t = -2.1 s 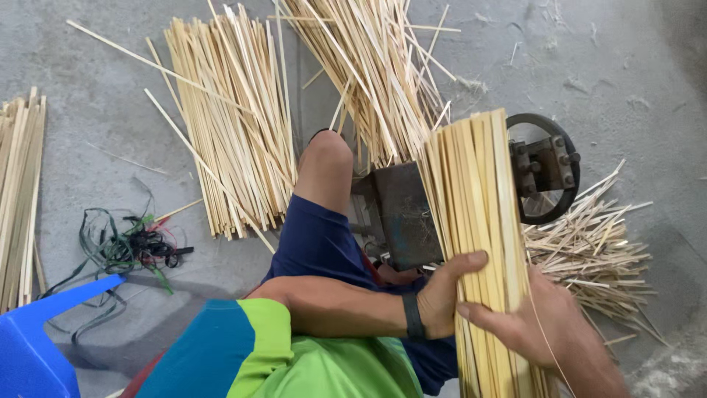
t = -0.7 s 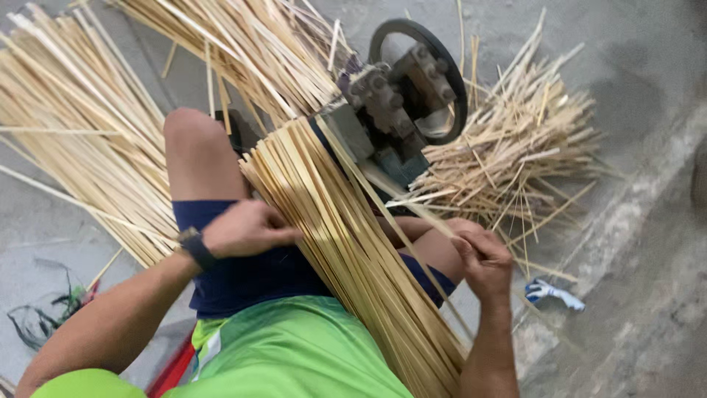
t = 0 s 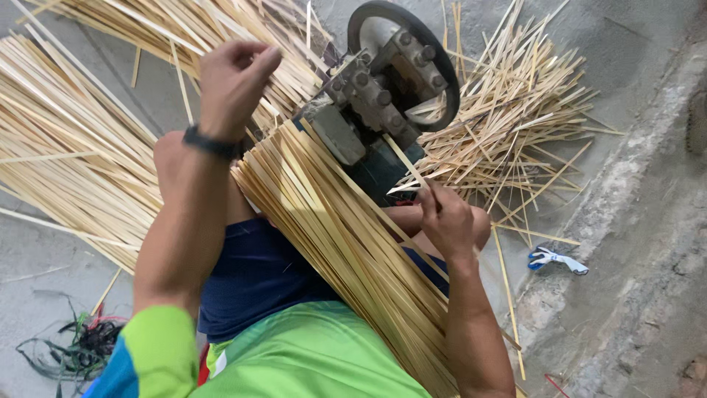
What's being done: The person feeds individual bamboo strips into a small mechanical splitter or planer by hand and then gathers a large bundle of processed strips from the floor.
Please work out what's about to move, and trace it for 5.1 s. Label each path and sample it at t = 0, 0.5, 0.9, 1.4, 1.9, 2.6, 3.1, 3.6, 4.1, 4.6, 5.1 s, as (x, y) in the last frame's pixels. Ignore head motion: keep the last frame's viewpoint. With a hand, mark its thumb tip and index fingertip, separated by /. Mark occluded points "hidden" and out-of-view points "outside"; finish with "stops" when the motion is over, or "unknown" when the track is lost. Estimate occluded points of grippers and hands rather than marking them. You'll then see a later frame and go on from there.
thin bamboo strip: (425, 186) (391, 145) hidden hidden hidden hidden hidden hidden hidden hidden hidden
thin bamboo strip: hidden hidden (459, 216) (445, 171) hidden hidden hidden hidden hidden hidden hidden
thin bamboo strip: hidden hidden hidden hidden (394, 207) (372, 190) (456, 182) (353, 215) (372, 190) (407, 97) (434, 57)
left hand: (275, 52)/(270, 51) (278, 21)/(277, 30) (283, 22)/(281, 26) (295, 18)/(294, 26) (299, 23)/(299, 27) (299, 25)/(299, 29) (294, 23)/(294, 29) (189, 124)/(261, 88) (353, 207)/(365, 199) (247, 113)/(242, 104) (275, 127)/(285, 124)
right hand: (421, 188)/(425, 181) (406, 224)/(410, 217) (471, 227)/(473, 226) (389, 201)/(394, 189) (403, 210)/(403, 204) (384, 202)/(379, 177) (473, 197)/(478, 192) (374, 253)/(381, 206) (407, 203)/(406, 194) (525, 210)/(523, 208) (547, 197)/(530, 197)

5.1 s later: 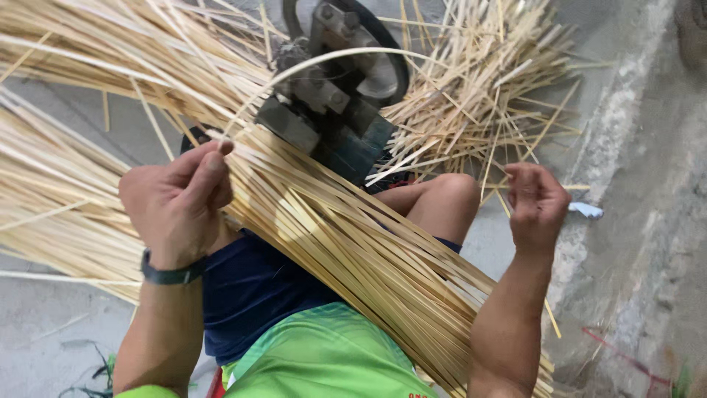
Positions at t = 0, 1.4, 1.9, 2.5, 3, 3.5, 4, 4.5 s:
thin bamboo strip: hidden (474, 200) (461, 194) (623, 86) (518, 111) hidden hidden hidden
thin bamboo strip: hidden hidden hidden hidden (411, 204) (479, 196) (402, 143) (370, 120)
left hand: (216, 155)/(229, 149) (214, 52)/(218, 52) (365, 195)/(376, 185) (219, 86)/(190, 56) (266, 108)/(252, 90) (246, 116)/(243, 106) (220, 102)/(223, 93) (218, 93)/(216, 86)
right hand: (524, 170)/(509, 173) (508, 218)/(508, 215) (526, 213)/(526, 215) (593, 163)/(565, 175) (403, 201)/(405, 190) (473, 197)/(480, 185) (409, 170)/(414, 153) (472, 192)/(470, 196)

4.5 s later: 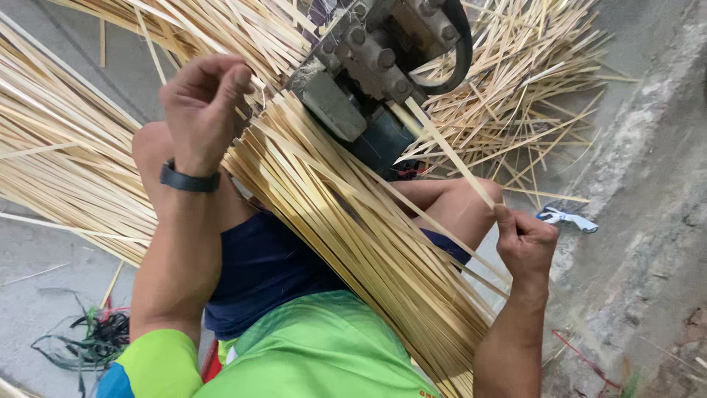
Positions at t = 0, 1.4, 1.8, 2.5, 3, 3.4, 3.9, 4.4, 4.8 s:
thin bamboo strip: (481, 190) (475, 202) (477, 206) (489, 207) (510, 132) hidden hidden hidden hidden
thin bamboo strip: hidden hidden hidden hidden hidden hidden (424, 208) (484, 199) (459, 173)
left hand: (247, 72)/(245, 63) outside outside/(208, 2) outside (340, 113)/(353, 127) outside outside outside outside
right hand: (494, 206)/(492, 209) (495, 219)/(501, 216) (498, 222)/(505, 220) (513, 230)/(512, 235) (532, 139)/(543, 141) (515, 201)/(519, 190) (445, 221)/(445, 214) (499, 214)/(504, 211) (457, 172)/(461, 163)

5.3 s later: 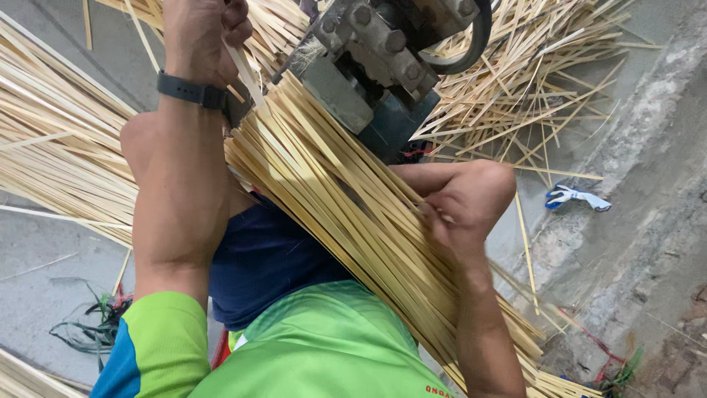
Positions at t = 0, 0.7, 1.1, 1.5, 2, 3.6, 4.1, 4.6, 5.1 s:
small bunch of bamboo strips: (235, 55) (243, 62) (247, 62) (251, 65) (253, 61) (248, 54) (240, 64) (245, 55) (249, 66)
thin bamboo strip: (425, 210) (511, 209) (442, 145) (425, 111) hidden hidden hidden hidden hidden
thin bamboo strip: hidden hidden hidden (473, 224) (479, 182) hidden hidden hidden hidden
thin bamboo strip: hidden hidden hidden hidden hidden (446, 219) (484, 196) (450, 139) hidden
thin bamboo strip: hidden hidden hidden hidden hidden hidden hidden (423, 208) (461, 175)
left hand: outside outside outside outside/(247, 0) outside outside outside outside outside/(258, 1)
right hand: (425, 204)/(425, 200) (517, 207)/(520, 208) (436, 178)/(441, 165) (467, 220)/(467, 215) (484, 183)/(486, 196) (454, 224)/(457, 219) (485, 193)/(488, 198) (424, 211)/(426, 205) (461, 184)/(465, 174)

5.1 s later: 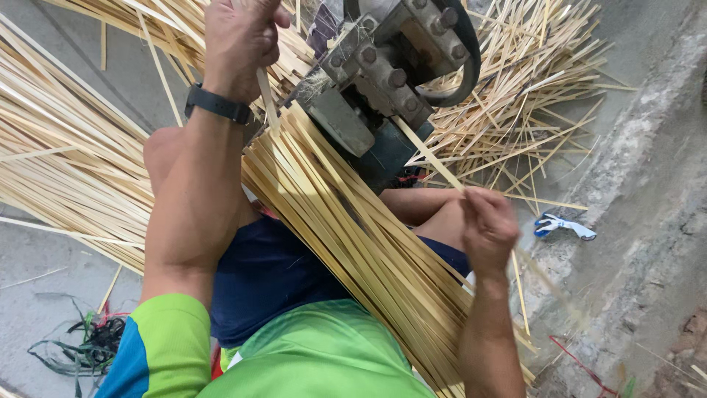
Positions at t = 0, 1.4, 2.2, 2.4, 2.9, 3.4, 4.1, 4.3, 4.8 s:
small bunch of bamboo strips: (263, 80) (268, 81) (280, 82) (285, 70) (256, 68) (260, 72) (267, 75) stops
thin bamboo strip: hidden (483, 212) (334, 31) (319, 27) hidden hidden hidden hidden hidden
thin bamboo strip: hidden hidden (482, 230) (503, 224) (464, 184) hidden hidden hidden hidden
thin bamboo strip: hidden hidden hidden hidden (426, 220) (498, 214) (445, 148) (445, 148) hidden
thin bamboo strip: hidden hidden hidden hidden hidden hidden hidden (432, 220) (492, 212)
left hand: outside/(275, 19) outside/(283, 9) (292, 0)/outside outside/(292, 1) outside/(238, 3) outside/(256, 9) (276, 2)/(270, 24) stops
right hand: (463, 198)/(468, 189) (486, 220)/(492, 211) (480, 237)/(483, 226) (499, 223)/(507, 215) (425, 214)/(425, 202) (505, 225)/(509, 224) (398, 229)/(404, 218) (433, 223)/(432, 219) (493, 210)/(495, 203)

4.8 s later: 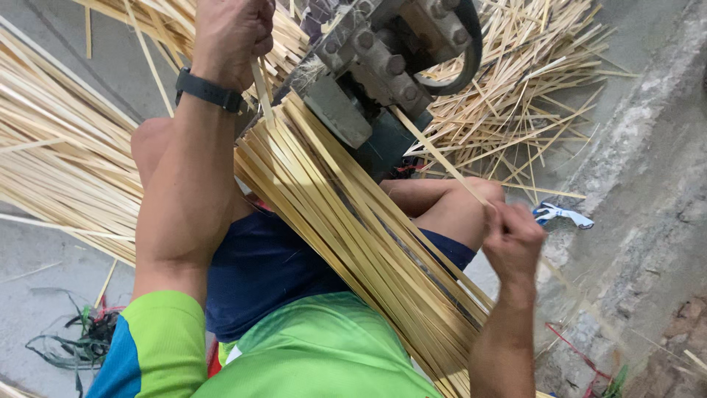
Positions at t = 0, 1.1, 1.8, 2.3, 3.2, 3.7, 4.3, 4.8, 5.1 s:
small bunch of bamboo strips: (257, 72) (258, 77) (268, 82) (264, 83) (267, 84) (266, 83) (262, 81) stops
thin bamboo strip: hidden (465, 220) (449, 155) hidden hidden hidden hidden hidden hidden
thin bamboo strip: hidden hidden hidden (486, 223) (435, 146) hidden hidden hidden hidden
thin bamboo strip: hidden hidden hidden hidden (423, 216) (487, 206) (429, 133) hidden hidden
thin bamboo strip: hidden hidden hidden hidden hidden hidden hidden (421, 225) (498, 215)
left hand: outside/(260, 8) outside/(261, 14) outside/(292, 3) outside outside/(290, 5) outside/(288, 6) outside/(281, 11) outside/(282, 10) outside/(272, 9)
right hand: (489, 204)/(491, 197) (469, 228)/(471, 215) (415, 212)/(416, 201) (489, 230)/(493, 220) (433, 226)/(432, 222) (484, 195)/(486, 195) (407, 223)/(404, 219) (425, 228)/(430, 224) (505, 227)/(514, 218)

